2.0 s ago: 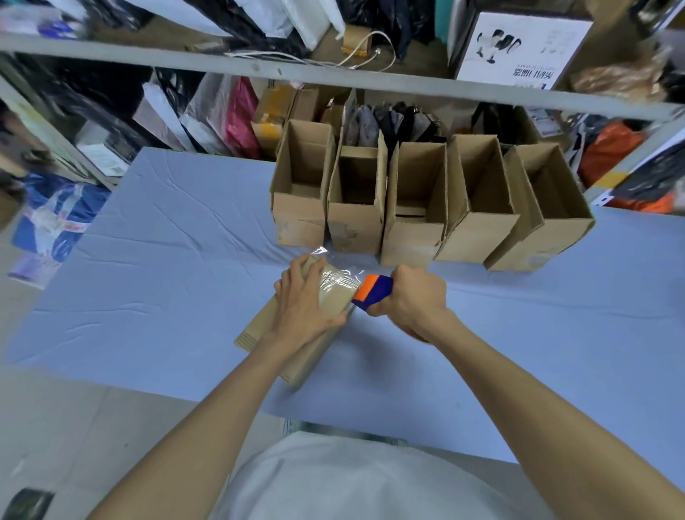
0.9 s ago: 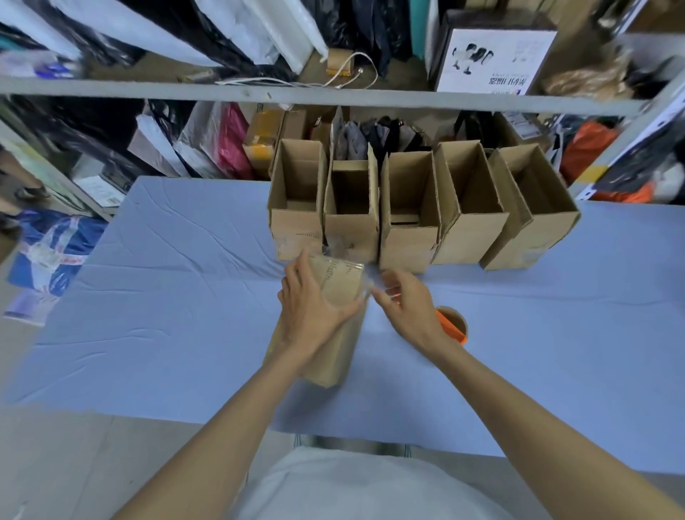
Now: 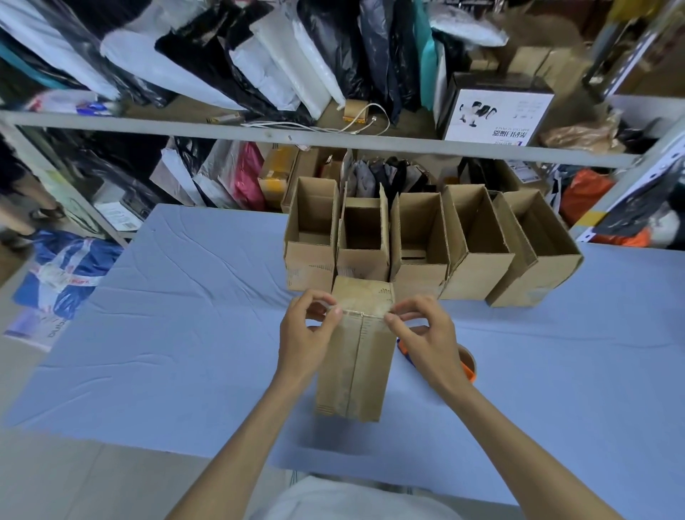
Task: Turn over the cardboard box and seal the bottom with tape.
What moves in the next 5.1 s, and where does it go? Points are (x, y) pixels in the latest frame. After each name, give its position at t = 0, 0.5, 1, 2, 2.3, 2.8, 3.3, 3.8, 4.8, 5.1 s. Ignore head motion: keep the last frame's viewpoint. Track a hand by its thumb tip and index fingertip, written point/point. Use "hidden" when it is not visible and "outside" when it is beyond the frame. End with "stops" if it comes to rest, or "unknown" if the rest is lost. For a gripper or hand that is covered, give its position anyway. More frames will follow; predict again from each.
small brown cardboard box: (356, 348) (357, 354) (358, 353) (357, 352) (356, 351) (357, 345) (349, 354) (338, 348) (335, 345) (332, 342)
orange and blue tape dispenser: (458, 362) (458, 362) (458, 362) (458, 362) (458, 362) (458, 362) (458, 362) (458, 362) (428, 341) (422, 339)
left hand: (338, 307)/(337, 306) (337, 308)/(328, 324) (333, 308)/(321, 290) (336, 298)/(334, 295) (332, 288)/(337, 290) (326, 287)/(337, 283) (332, 324)/(315, 304) (334, 366)/(302, 320) (353, 346)/(362, 300) (368, 348)/(388, 329)
right hand: (389, 313)/(392, 312) (384, 314)/(387, 322) (382, 315)/(408, 297) (371, 308)/(388, 306) (381, 303)/(387, 301) (380, 296)/(382, 301) (391, 304)/(401, 328) (367, 363)/(371, 340) (440, 364)/(438, 359) (434, 360)/(431, 345)

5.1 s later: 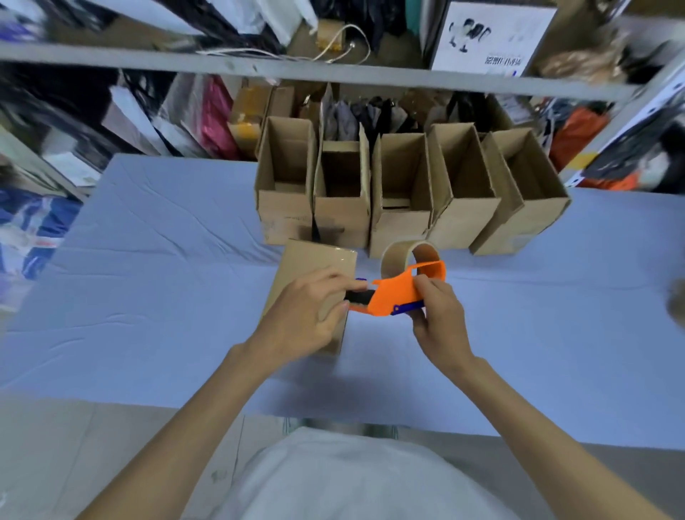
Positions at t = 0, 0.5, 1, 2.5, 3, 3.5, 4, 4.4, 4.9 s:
small brown cardboard box: (310, 289) (310, 289) (310, 289) (310, 289) (310, 289) (313, 299) (315, 298) (317, 300) (343, 292)
orange and blue tape dispenser: (400, 287) (373, 319) (362, 333) (428, 374) (426, 373) (423, 371) (421, 373) (428, 377) (446, 359)
left hand: (344, 299)/(365, 279) (321, 301)/(335, 304) (315, 327)/(322, 327) (319, 344)/(293, 337) (320, 347)/(289, 334) (333, 346)/(287, 333) (306, 340)/(280, 328) (336, 319)/(278, 287) (347, 299)/(304, 271)
right hand: (414, 309)/(411, 294) (367, 348)/(378, 297) (353, 358)/(373, 321) (423, 398)/(439, 372) (422, 394)/(438, 369) (417, 391)/(436, 366) (416, 393)/(431, 367) (422, 397)/(441, 374) (440, 387)/(456, 353)

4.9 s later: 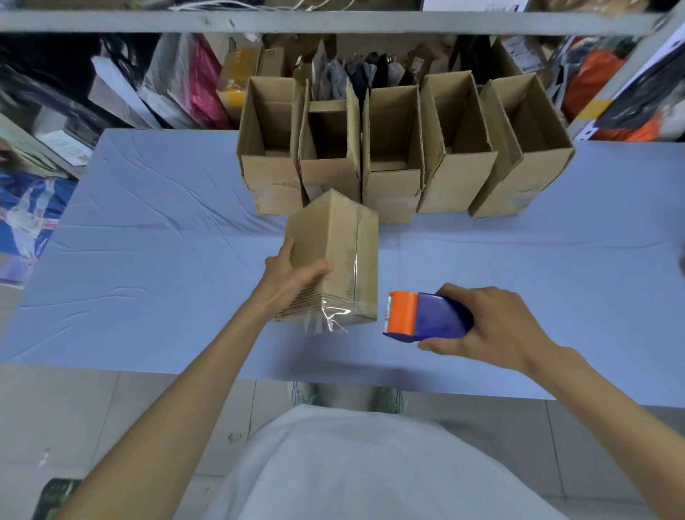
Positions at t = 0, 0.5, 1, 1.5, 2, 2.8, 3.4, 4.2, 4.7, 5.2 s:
small brown cardboard box: (332, 257) (336, 264) (321, 265) (323, 265) (322, 266) (316, 266) (316, 266) (321, 273) (317, 258) (330, 287)
orange and blue tape dispenser: (428, 317) (355, 311) (291, 301) (345, 302) (364, 304) (390, 261) (369, 267) stops
left hand: (331, 262)/(292, 238) (311, 267)/(312, 245) (331, 276)/(296, 227) (323, 278)/(284, 225) (321, 276)/(278, 228) (317, 278)/(282, 230) (316, 277)/(284, 231) (286, 245)/(292, 216) (280, 227)/(266, 215) (297, 230)/(281, 228)
right hand: (424, 346)/(443, 313) (384, 339)/(407, 305) (353, 335)/(379, 301) (390, 338)/(406, 305) (390, 333)/(406, 301) (407, 287)/(411, 255) (359, 316)/(346, 310) (343, 303)/(330, 215) (347, 239)/(348, 223) (347, 230)/(352, 217)

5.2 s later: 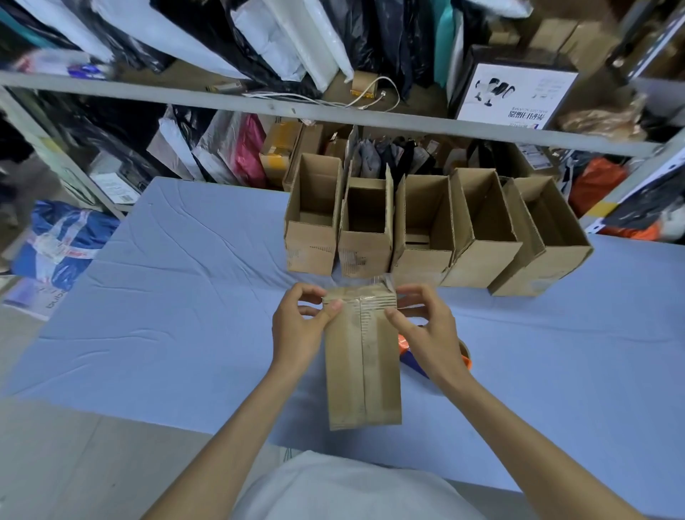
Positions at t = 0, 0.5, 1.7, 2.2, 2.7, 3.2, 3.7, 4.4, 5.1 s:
small brown cardboard box: (363, 356) (365, 357) (367, 366) (367, 366) (361, 364) (367, 364) (360, 352) (405, 306) (575, 293)
left hand: (340, 299)/(325, 295) (347, 298)/(341, 306) (351, 316)/(345, 295) (352, 310)/(351, 304) (333, 298)/(344, 292) (345, 298)/(359, 287) (345, 308)/(345, 295) (378, 285)/(382, 266) (573, 262)/(548, 247)
right hand: (389, 305)/(395, 294) (396, 310)/(395, 310) (380, 318)/(395, 314) (389, 316)/(390, 306) (394, 315)/(388, 328) (404, 323)/(398, 317) (399, 310)/(384, 312) (434, 287)/(443, 284) (637, 273)/(640, 276)

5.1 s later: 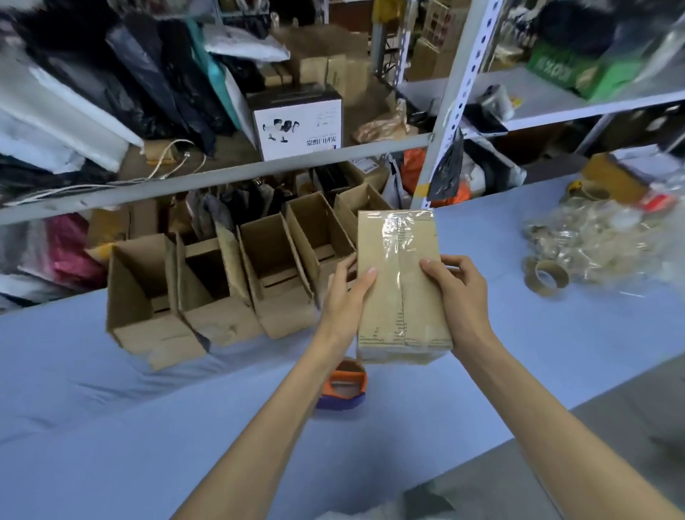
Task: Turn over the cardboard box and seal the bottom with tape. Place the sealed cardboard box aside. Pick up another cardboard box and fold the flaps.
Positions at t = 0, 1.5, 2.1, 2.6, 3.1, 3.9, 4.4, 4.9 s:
small brown cardboard box: (401, 286) (427, 224) stops
small brown cardboard box: (361, 209) (361, 209) (377, 222) (404, 232) (369, 293) (205, 417) (196, 429) (205, 422)
left hand: (377, 268)/(365, 257) (439, 238)/(410, 221) (423, 229)/(394, 219) (436, 235)/(428, 243) (365, 331)/(361, 320) (124, 448)/(106, 400) (129, 453)/(108, 435) (148, 444)/(124, 419)
right hand: (424, 258)/(431, 257) (445, 228)/(445, 212) (445, 225)/(450, 216) (450, 214)/(447, 203) (404, 247)/(404, 260) (270, 412)/(267, 401) (242, 413)/(247, 398) (234, 393)/(248, 372)

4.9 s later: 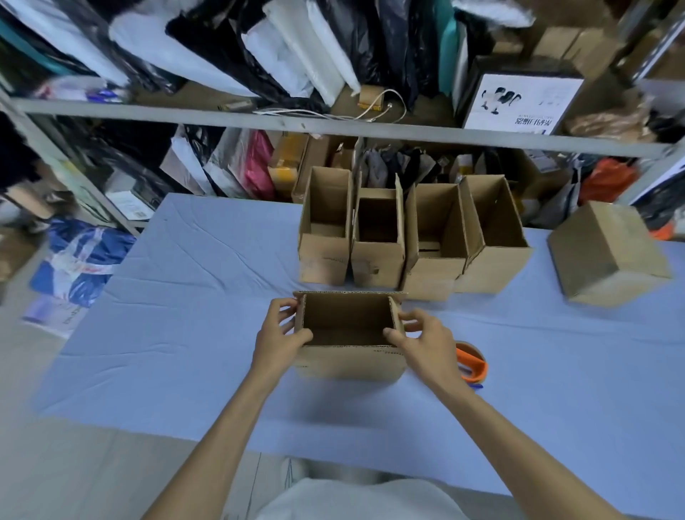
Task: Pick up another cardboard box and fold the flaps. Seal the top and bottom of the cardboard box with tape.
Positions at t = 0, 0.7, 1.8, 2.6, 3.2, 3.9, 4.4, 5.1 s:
orange and blue tape dispenser: (467, 365) (467, 365) (467, 365) (467, 365) (446, 356) (419, 309) (389, 309) (395, 310)
small brown cardboard box: (349, 337) (349, 333) (349, 338) (351, 337) (353, 337) (387, 352) stops
left hand: (309, 331)/(299, 304) (315, 330)/(315, 323) (312, 326)/(309, 317) (321, 314)/(304, 307) (319, 315)/(306, 306) (359, 320)/(343, 314) (335, 309)/(331, 302) (363, 310)/(367, 307)
right hand: (387, 325)/(398, 313) (386, 334)/(388, 320) (382, 340)/(391, 329) (385, 329)/(402, 329) (443, 373)/(445, 357) (415, 336)/(422, 297) (387, 334)/(389, 294) (389, 335)/(395, 293)

